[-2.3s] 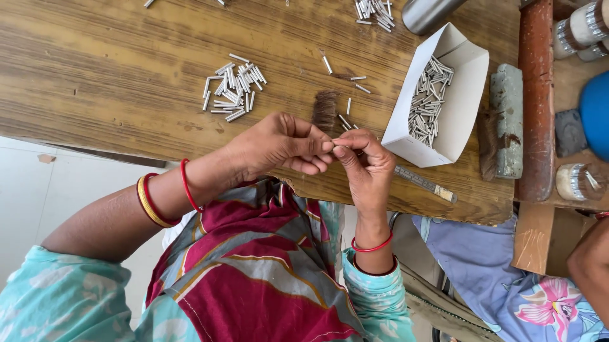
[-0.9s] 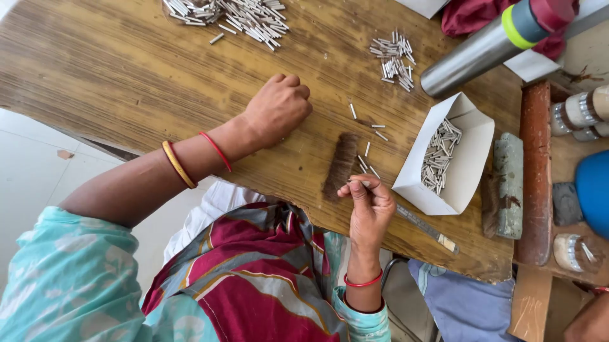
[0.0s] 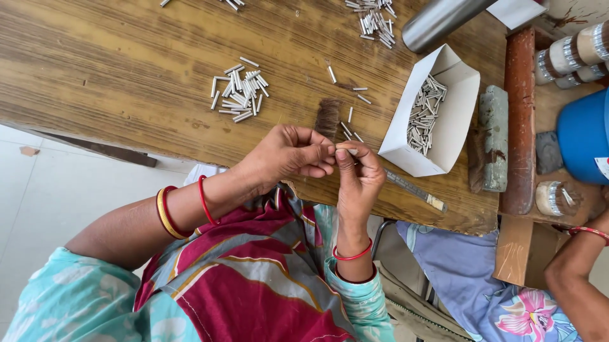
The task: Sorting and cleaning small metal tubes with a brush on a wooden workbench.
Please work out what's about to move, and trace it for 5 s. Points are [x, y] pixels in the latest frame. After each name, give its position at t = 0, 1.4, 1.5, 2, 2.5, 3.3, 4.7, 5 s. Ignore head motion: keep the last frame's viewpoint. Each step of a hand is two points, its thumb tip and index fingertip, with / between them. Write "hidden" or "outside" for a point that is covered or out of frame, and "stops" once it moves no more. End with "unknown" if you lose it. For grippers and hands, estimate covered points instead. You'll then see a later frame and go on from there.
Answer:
small metal tube: [333, 151] [333, 152] [334, 152] [330, 148] [328, 147] [348, 139] hidden hidden
left hand: [326, 147]/[331, 152] [311, 168]/[346, 125] [312, 166]/[347, 127] [321, 160]/[343, 117] [324, 150]/[337, 131] [323, 153]/[340, 129] [311, 164]/[315, 155] [311, 167]/[320, 154]
right hand: [340, 150]/[341, 148] [336, 155]/[335, 148] [334, 155]/[335, 149] [335, 150]/[335, 143] [336, 153]/[340, 139] [353, 141]/[370, 134] [325, 161]/[330, 146] [325, 161]/[327, 152]

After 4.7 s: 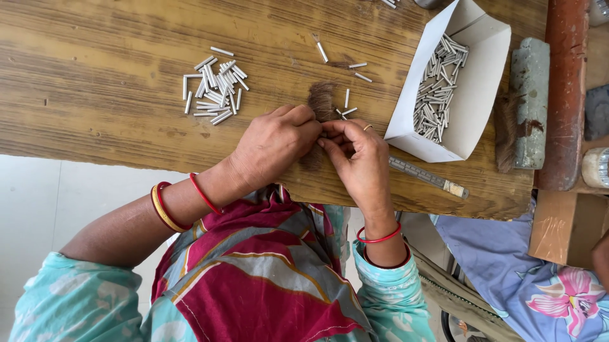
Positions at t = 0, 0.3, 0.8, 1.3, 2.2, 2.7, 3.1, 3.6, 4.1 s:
small metal tube: hidden hidden hidden hidden hidden hidden [318, 125] [330, 128] [331, 127]
small tuft of bristles: hidden [324, 134] [325, 125] [335, 130] [334, 137] [340, 133] [351, 128] [345, 128] [349, 124]
left hand: [308, 146]/[312, 135] [308, 149]/[316, 133] [312, 133]/[313, 122] [318, 129]/[325, 136] [314, 133]/[321, 139] [248, 70]/[249, 71] [312, 129]/[321, 120] [321, 132]/[328, 132] [315, 140]/[336, 98]
right hand: [323, 140]/[327, 124] [324, 140]/[326, 129] [323, 137]/[324, 119] [331, 133]/[333, 126] [322, 140]/[326, 128] [334, 134]/[332, 129] [345, 130]/[344, 125] [333, 127]/[335, 125] [342, 124]/[339, 123]

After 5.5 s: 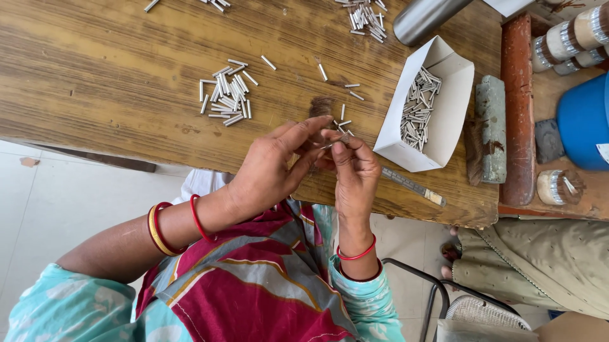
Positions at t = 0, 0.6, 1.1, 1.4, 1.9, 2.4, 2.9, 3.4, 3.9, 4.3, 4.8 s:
strip of brown bristles: [320, 112] [320, 112] [320, 112] [320, 112] [322, 148] [318, 153] [321, 152] stops
small metal tube: [327, 145] [355, 152] [326, 166] [324, 166] [357, 138] hidden hidden hidden hidden hidden hidden
left hand: [319, 155]/[327, 118] [308, 171]/[313, 161] [314, 166]/[321, 160] [314, 171]/[323, 159] [318, 128]/[334, 96] [313, 135]/[316, 96] [280, 131]/[300, 97] [266, 126]/[292, 92] [301, 165]/[311, 156] [304, 170]/[306, 162] [303, 174]/[316, 159]
right hand: [337, 147]/[333, 137] [355, 158]/[363, 150] [328, 170]/[336, 160] [325, 171]/[337, 157] [357, 138]/[360, 129] [378, 142]/[363, 103] [392, 161]/[368, 115] [401, 167]/[375, 116] [321, 167]/[324, 150] [317, 169]/[321, 155] [318, 166]/[320, 157]

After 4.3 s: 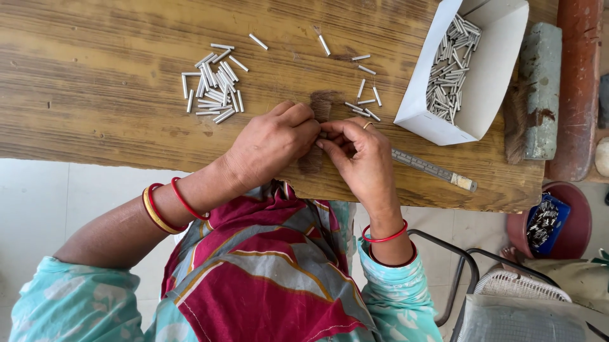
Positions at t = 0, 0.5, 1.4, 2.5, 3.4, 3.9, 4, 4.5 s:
small tuft of bristles: hidden [323, 132] [330, 127] [358, 123] [356, 117] [356, 117] [356, 117] [348, 119]
left hand: [307, 144]/[309, 135] [306, 149]/[319, 131] [316, 125]/[327, 130] [267, 32]/[273, 30] [330, 122]/[337, 123] [326, 133]/[340, 87] [326, 133]/[340, 88] [316, 138]/[338, 92]
right hand: [322, 141]/[326, 125] [323, 138]/[325, 128] [330, 133]/[331, 123] [351, 125]/[350, 120] [344, 117]/[345, 115] [352, 117]/[348, 116] [351, 117]/[347, 116] [341, 119]/[340, 114]

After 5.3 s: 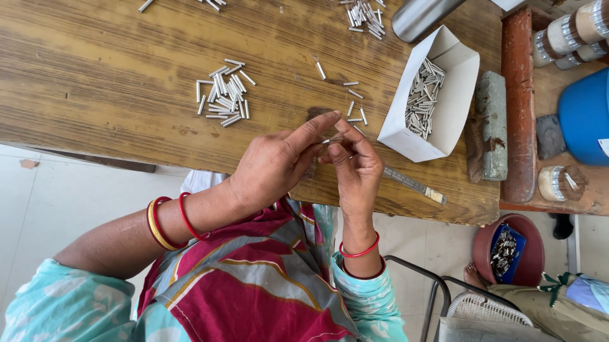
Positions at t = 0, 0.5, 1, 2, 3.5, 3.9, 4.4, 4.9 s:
strip of brown bristles: [317, 116] [317, 116] [317, 116] [315, 148] [318, 119] stops
left hand: [317, 153]/[332, 110] [318, 146]/[330, 135] [315, 142]/[322, 136] [279, 120]/[304, 92] [314, 153]/[313, 144] [317, 146]/[321, 152] [315, 138]/[322, 146] [314, 145]/[319, 151]
right hand: [333, 145]/[335, 128] [326, 150]/[334, 134] [327, 148]/[344, 135] [397, 150]/[371, 103] [320, 158]/[322, 143] [329, 150]/[329, 145] [330, 146]/[329, 142] [323, 155]/[327, 143]

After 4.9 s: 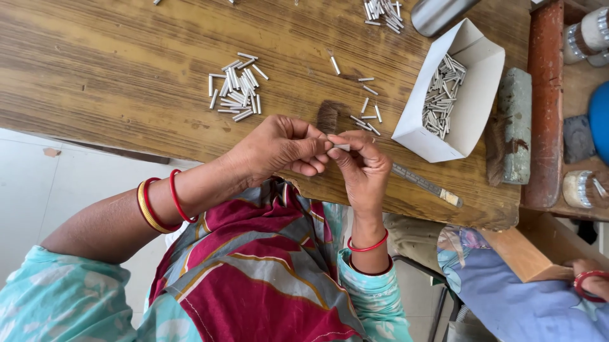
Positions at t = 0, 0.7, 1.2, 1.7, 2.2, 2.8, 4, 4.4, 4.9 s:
small metal tube: hidden [321, 105] [340, 139] [339, 140] [336, 139] [335, 141] [330, 146] [339, 145] [371, 124]
small tuft of bristles: [340, 146] [358, 140] [355, 140] [356, 138] [352, 138] [347, 139] hidden hidden hidden
left hand: [322, 141]/[327, 147] [311, 108]/[310, 101] [331, 137]/[338, 141] [330, 150]/[347, 106] [329, 150]/[345, 109] [318, 154]/[344, 109] [325, 145]/[330, 139] [331, 145]/[338, 137] [321, 204]/[324, 153]
right hand: [330, 151]/[334, 138] [357, 143]/[353, 137] [349, 142]/[351, 137] [350, 138]/[346, 137] [345, 138]/[343, 135] [337, 146]/[349, 119] [337, 149]/[356, 146] [346, 146]/[367, 143] [367, 136]/[382, 122]

